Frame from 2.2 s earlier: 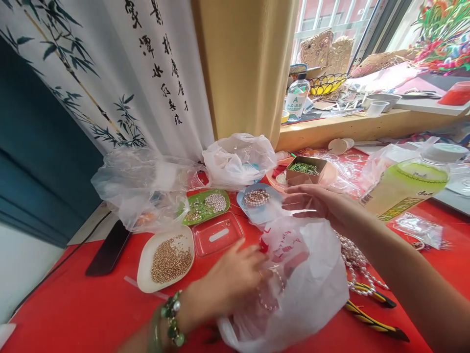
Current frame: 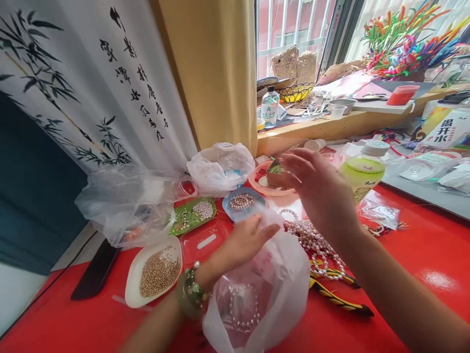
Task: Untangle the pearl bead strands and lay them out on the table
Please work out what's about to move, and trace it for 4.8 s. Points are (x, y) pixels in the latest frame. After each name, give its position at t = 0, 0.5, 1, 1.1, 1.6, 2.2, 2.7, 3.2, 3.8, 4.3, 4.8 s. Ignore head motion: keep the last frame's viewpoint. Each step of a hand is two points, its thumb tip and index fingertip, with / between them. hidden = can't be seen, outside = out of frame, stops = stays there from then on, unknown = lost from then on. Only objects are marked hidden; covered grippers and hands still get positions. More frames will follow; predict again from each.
white plastic bag with red print: (261, 289) (239, 307) (253, 300) (261, 293) (256, 280) stops
small clear zip bag: (283, 176) (219, 240) (205, 217) (205, 216) (207, 229) (214, 235) (216, 230) (216, 225) stops
pearl bracelet: (242, 201) (242, 201) (242, 201) (242, 201) (239, 199) (226, 177) (220, 195) (223, 198) (222, 205) (224, 206) (224, 217)
left hand: (276, 227)/(275, 228) (221, 215)/(236, 232) (198, 207)/(203, 206) (197, 207)/(204, 206) (207, 213)/(214, 215) (218, 224)/(223, 225) (219, 222)/(221, 227) (218, 222)/(220, 223) (215, 221)/(217, 221) (213, 222)/(218, 221) (215, 230)/(220, 208)
right hand: (316, 154)/(303, 152) (244, 254)/(218, 267) (267, 275)/(269, 271) (256, 248)/(255, 248) (239, 199)/(240, 196) (232, 167)/(238, 169) (224, 190)/(229, 191) (227, 190)/(232, 192) (227, 192)/(233, 194) (229, 194)/(237, 196) (220, 202)/(220, 204)

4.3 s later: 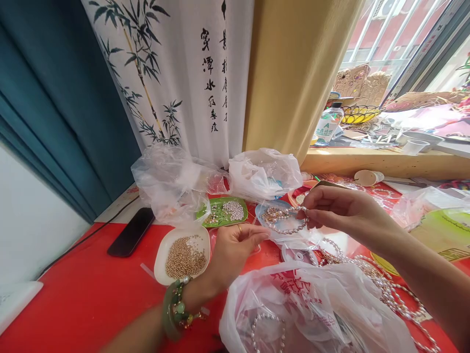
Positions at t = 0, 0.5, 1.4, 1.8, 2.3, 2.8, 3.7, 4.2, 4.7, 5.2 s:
small clear zip bag: (270, 231) (279, 235) (278, 246) (279, 248) (287, 255) (288, 256) (315, 339) hidden hidden hidden
pearl bracelet: (286, 220) (284, 232) (280, 247) (280, 254) (287, 260) (288, 259) (309, 340) stops
stack of clear zip bags: (295, 238) (295, 238) (295, 238) (295, 238) (295, 238) (295, 238) (295, 238) (293, 232) (293, 225) (293, 225)
left hand: (269, 232)/(270, 232) (277, 244)/(277, 219) (267, 229)/(273, 228) (263, 230)/(265, 224) (267, 244)/(273, 243) (272, 249)/(268, 244) (275, 269)/(280, 272) (268, 259)/(272, 262) (283, 260)/(280, 231) (278, 254)/(280, 247)
right hand: (304, 211)/(308, 215) (290, 216)/(284, 217) (286, 229)/(282, 232) (302, 230)/(290, 226) (312, 241)/(308, 249) (300, 241)/(304, 240) unknown

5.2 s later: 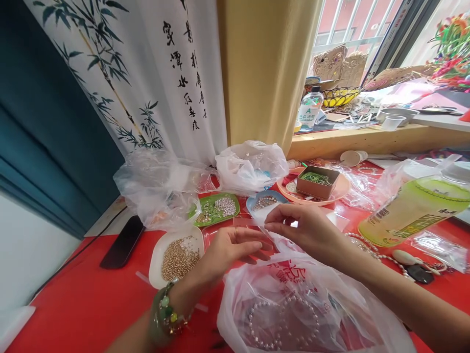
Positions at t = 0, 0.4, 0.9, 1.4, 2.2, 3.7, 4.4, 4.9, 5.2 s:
stack of clear zip bags: (268, 216) (268, 216) (268, 216) (282, 221) (264, 218) (271, 217) stops
small clear zip bag: (263, 238) (253, 242) (253, 240) (253, 242) (254, 239) (228, 225) (239, 236) (242, 238) (245, 239)
pearl bracelet: (267, 201) (267, 201) (267, 201) (267, 201) (267, 201) hidden (261, 171) (233, 184) (238, 190)
left hand: (264, 243)/(267, 236) (261, 245)/(265, 248) (257, 246)/(264, 253) (261, 248)/(266, 244) (265, 247)/(268, 247) (235, 214)/(230, 210) (250, 228)/(247, 225) (257, 236)/(253, 231) (259, 238)/(254, 232)
right hand: (268, 223)/(268, 229) (254, 234)/(252, 233) (255, 236)/(258, 239) (284, 198)/(278, 204) (268, 215)/(269, 225) unknown

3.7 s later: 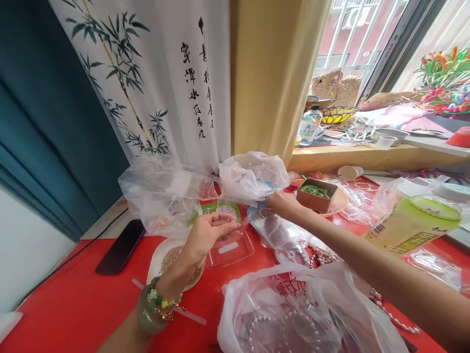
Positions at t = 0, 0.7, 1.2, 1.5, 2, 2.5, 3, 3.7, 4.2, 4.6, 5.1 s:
small clear zip bag: (231, 233) (241, 245) (246, 247) (249, 248) (254, 245) (255, 248) (255, 247) (257, 245) (265, 252) (271, 256) (277, 260)
pearl bracelet: hidden (265, 181) (245, 195) (248, 200) (259, 225) (254, 250) (253, 249) (258, 246) (266, 253) (273, 257) (279, 262)
left hand: (239, 222)/(233, 219) (253, 237)/(249, 234) (261, 245)/(257, 240) (263, 247)/(257, 241) (261, 249)/(256, 239) (261, 251)/(257, 237) (261, 250)/(257, 237) (247, 228)/(252, 230) (250, 236)/(253, 235) (249, 236)/(253, 230) (245, 243)/(253, 245)

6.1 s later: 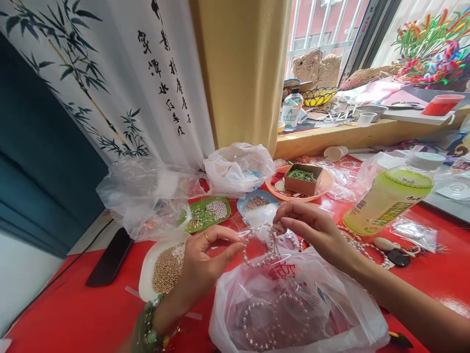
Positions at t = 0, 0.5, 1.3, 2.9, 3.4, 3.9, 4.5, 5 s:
stack of clear zip bags: (261, 216) (261, 216) (261, 216) (299, 221) (306, 214) stops
small clear zip bag: (261, 245) (254, 242) (272, 318) hidden hidden hidden hidden hidden
pearl bracelet: (260, 246) (253, 245) (276, 322) stops
small clear zip bag: hidden hidden hidden hidden hidden (292, 230) (240, 238) (236, 236)
left hand: (239, 244)/(239, 244) (238, 233)/(230, 225) (242, 263)/(241, 262) (246, 277)/(245, 273) unknown
right hand: (281, 220)/(282, 227) (272, 237)/(265, 215) (294, 259)/(282, 258) (307, 227)/(303, 218) unknown

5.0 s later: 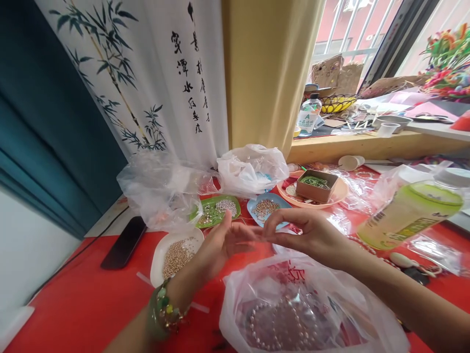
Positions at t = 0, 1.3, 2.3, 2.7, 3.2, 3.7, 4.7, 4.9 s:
white plastic bag with red print: (307, 309) (307, 309) (307, 309) (293, 307) (307, 306) stops
small clear zip bag: (253, 235) (255, 240) (224, 224) (219, 212) (234, 232) (245, 242) (255, 244) (255, 244)
pearl bracelet: hidden hidden hidden hidden (307, 244) (317, 205) (290, 211) (288, 211)
left hand: (242, 216)/(261, 238) (264, 244)/(266, 224) (231, 212)/(228, 209) (220, 205)/(218, 201) (236, 214)/(239, 214) (253, 235)/(254, 235) (263, 245)/(261, 244) (265, 248)/(264, 246)
right hand: (267, 234)/(268, 243) (269, 227)/(262, 229) (307, 244)/(303, 253) (295, 296)/(292, 302) (310, 232)/(298, 236) (326, 203)/(329, 207) (294, 199)/(296, 202) (289, 200)/(293, 205)

